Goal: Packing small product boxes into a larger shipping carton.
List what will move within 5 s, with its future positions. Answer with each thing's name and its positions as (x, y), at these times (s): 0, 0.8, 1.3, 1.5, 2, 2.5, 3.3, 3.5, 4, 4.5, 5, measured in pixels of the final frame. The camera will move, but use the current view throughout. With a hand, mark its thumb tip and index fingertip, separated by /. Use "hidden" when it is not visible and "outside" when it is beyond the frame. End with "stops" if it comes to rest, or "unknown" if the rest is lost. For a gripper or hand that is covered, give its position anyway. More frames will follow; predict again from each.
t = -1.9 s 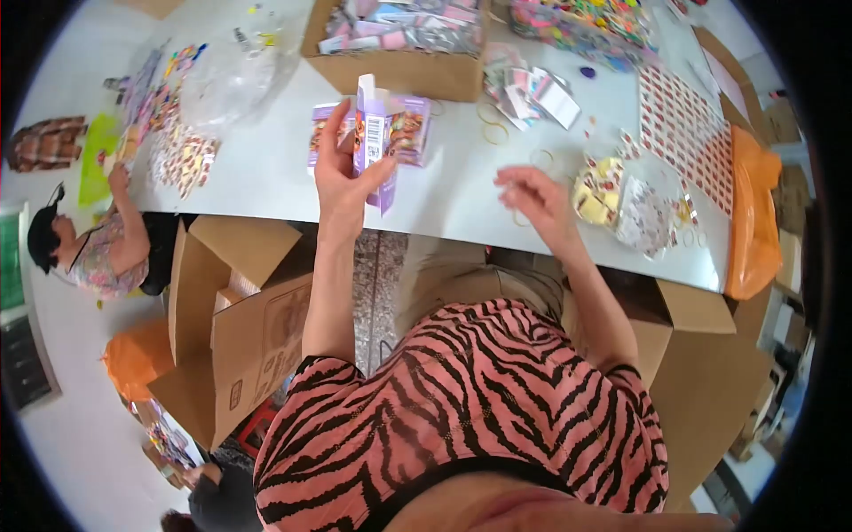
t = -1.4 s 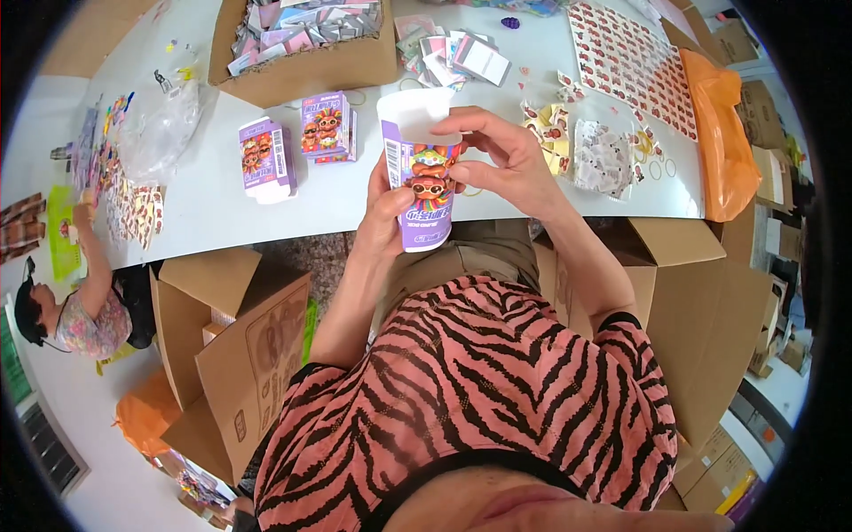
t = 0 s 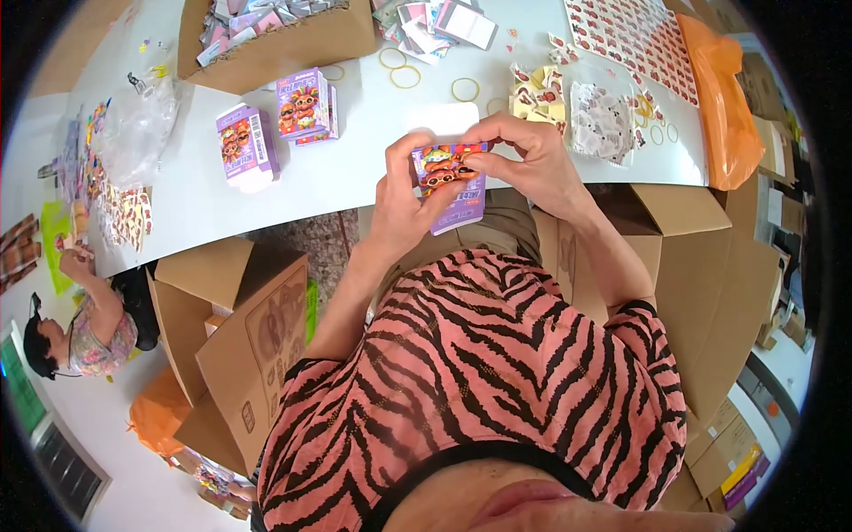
purple cartoon product box: (450, 180) (463, 218) (465, 211) (468, 214) (471, 214) (459, 219) (472, 192) (449, 165) (434, 120) (435, 126) (435, 127)
left hand: (454, 185)/(417, 135) (479, 227)/(477, 194) (480, 222)/(475, 190) (483, 225)/(479, 189) (486, 229)/(480, 197) (475, 225)/(475, 198) (436, 199)/(452, 156) (429, 178)/(438, 151) (423, 140)/(409, 130) (430, 141)/(419, 126) (432, 140)/(420, 127)
right hand: (472, 161)/(463, 142) (486, 199)/(475, 171) (485, 186)/(469, 178) (485, 184)/(465, 174) (483, 189)/(475, 181) (482, 204)/(459, 185) (483, 151)/(467, 150) (464, 151)/(447, 136) (454, 118)/(433, 95) outside (254, 19)/(254, 12)

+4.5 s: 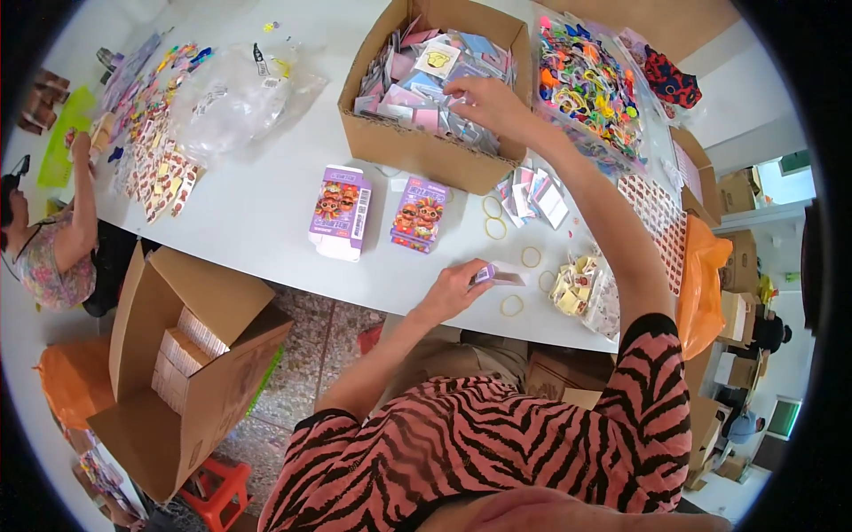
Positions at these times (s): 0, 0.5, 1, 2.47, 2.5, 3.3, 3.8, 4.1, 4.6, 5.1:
purple cartoon product box: (495, 275) (500, 278) (499, 280) (470, 268) (471, 267) (463, 261) (467, 262) (469, 270) (471, 266) (498, 267)
shiny card packet: hidden (409, 87) (458, 60) (497, 272) (498, 271) hidden hidden hidden hidden hidden
yellow-backed sticker strip: hidden hidden hidden hidden hidden (584, 264) (580, 252) (529, 271) (526, 252) (554, 257)
small yellow-backed sticker piece: hidden hidden hidden hidden hidden hidden hidden hidden (519, 278) (543, 288)
left hand: (487, 285)/(483, 270) (490, 286)/(486, 272) (489, 288)/(484, 272) (474, 282)/(469, 271) (475, 282)/(469, 271) (468, 277)/(468, 262) (470, 278)/(469, 264) (475, 281)/(473, 271) (479, 284)/(474, 268) (528, 296)/(531, 263)
right hand: (453, 107)/(446, 90) (396, 93)/(396, 84) (483, 48)/(480, 39) (521, 281)/(516, 272) (522, 281)/(517, 271) (589, 260)/(590, 254) (585, 256)/(585, 252) (538, 276)/(539, 269) (538, 255)/(530, 252) (573, 263)/(554, 262)

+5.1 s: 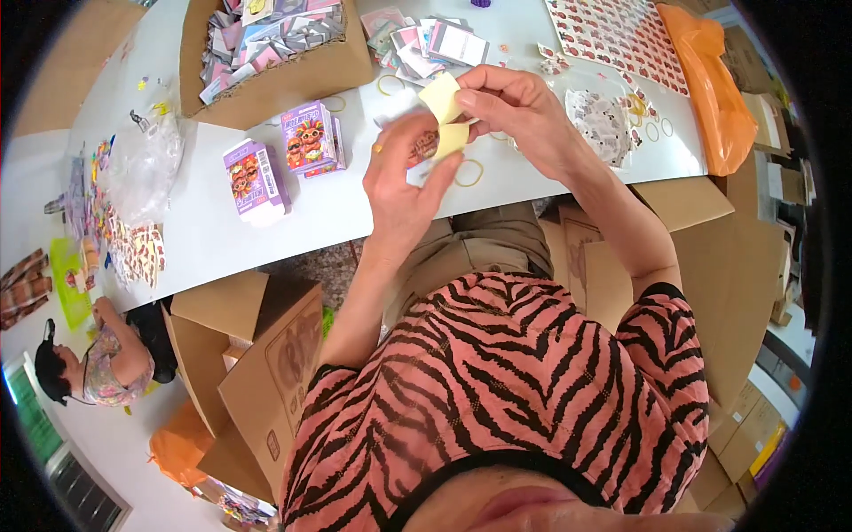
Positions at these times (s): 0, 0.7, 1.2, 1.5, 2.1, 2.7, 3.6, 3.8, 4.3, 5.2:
purple cartoon product box: (418, 141) (403, 121) (403, 121) (403, 121) (403, 121) (397, 119) (418, 139) (433, 146) stops
yellow-backed sticker strip: (442, 98) (427, 117) (561, 108) (555, 107) (547, 111) (513, 93) (434, 117) (448, 113) (433, 143) hidden
small yellow-backed sticker piece: (451, 140) (399, 168) (515, 117) (539, 110) (533, 92) hidden hidden hidden hidden hidden
left hand: (449, 157)/(422, 120) (419, 152)/(421, 159) (499, 50)/(510, 61) (537, 54)/(542, 64) (531, 93)/(534, 75) (413, 131)/(351, 106) (429, 152)/(405, 132) (433, 159)/(418, 145) stops
right hand: (463, 93)/(444, 104) (445, 113)/(441, 114) (576, 107)/(565, 105) (569, 114)/(562, 111) (557, 120)/(555, 116) (523, 94)/(516, 89) (441, 113)/(435, 108) (460, 114)/(455, 106) (451, 137)/(446, 130) (469, 123)/(456, 110)

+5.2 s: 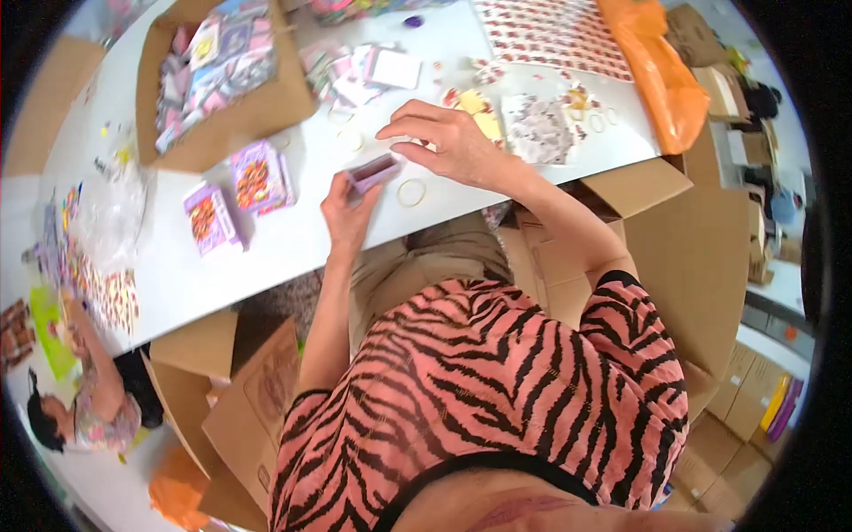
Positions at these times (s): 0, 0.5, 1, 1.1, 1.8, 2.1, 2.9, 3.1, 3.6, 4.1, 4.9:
keychain with yellow and white loops: hidden hidden hidden hidden hidden hidden hidden hidden outside outside (385, 138)
left hand: (375, 187)/(361, 174) (371, 179)/(358, 163) (375, 180)/(361, 172) (376, 180)/(363, 172) (382, 180)/(369, 169) (383, 179)/(370, 170) (383, 176)/(369, 169) (381, 179)/(368, 170) (383, 175)/(367, 171) stops
right hand: (402, 144)/(387, 133) (504, 47)/(499, 41) outside outside outside outside outside outside outside outside (381, 120)/(381, 120)

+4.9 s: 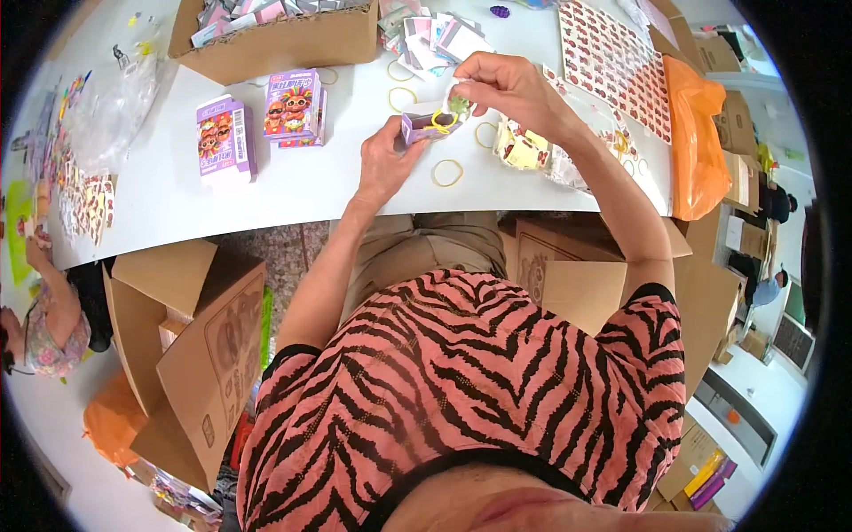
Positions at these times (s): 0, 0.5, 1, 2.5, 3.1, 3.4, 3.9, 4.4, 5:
purple cartoon product box: (426, 128) (429, 126) (426, 129) (447, 163) (448, 179) (443, 216) (433, 254) stops
keychain with yellow and white loops: (451, 112) (440, 112) (432, 119) hidden hidden hidden hidden hidden hidden
left hand: (423, 142)/(411, 129) (425, 142)/(413, 128) (427, 142)/(414, 128) (446, 177)/(423, 121) (444, 187)/(423, 131) (434, 206)/(430, 178) (418, 243)/(422, 231) (421, 243)/(424, 224) (426, 233)/(429, 226)
right hand: (457, 92)/(453, 92) (455, 105)/(453, 94) (451, 124)/(442, 115) (481, 159)/(486, 127) (487, 168)/(482, 130) (478, 199)/(471, 182) (460, 238)/(455, 228) (457, 243)/(445, 212) (463, 237)/(453, 229)

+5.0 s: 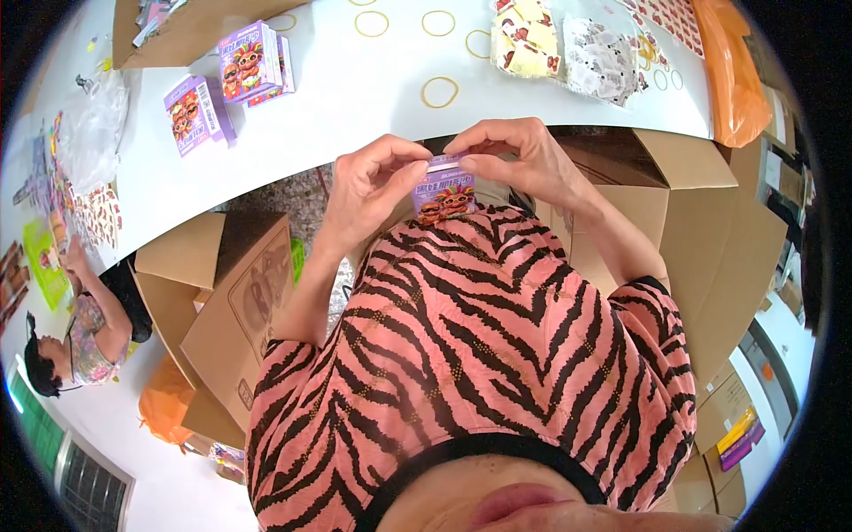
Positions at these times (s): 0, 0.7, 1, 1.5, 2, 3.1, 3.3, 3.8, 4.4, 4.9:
purple cartoon product box: (443, 190) (445, 193) (443, 189) (443, 194) (434, 190) (223, 56) stops
purple cartoon product box: (193, 114) (193, 114) (193, 114) (193, 114) (193, 114) (193, 114) (193, 114) (185, 113) (252, 139) (369, 104)
left hand: (420, 165)/(424, 157) (429, 165)/(430, 155) (419, 182)/(424, 159) (420, 186)/(423, 163) (423, 184)/(427, 167) (266, 44)/(212, 35) (200, 81)/(150, 95) (217, 105)/(157, 117) (248, 146)/(247, 72) (339, 105)/(363, 40)
right hand: (465, 166)/(453, 156) (471, 161)/(462, 159) (471, 176)/(453, 160) (472, 177)/(457, 158) (462, 180)/(445, 163) (395, 91)/(382, 77) (411, 89)/(399, 81) (414, 99)/(400, 93) (386, 63)/(362, 36) (415, 76)/(386, 35)

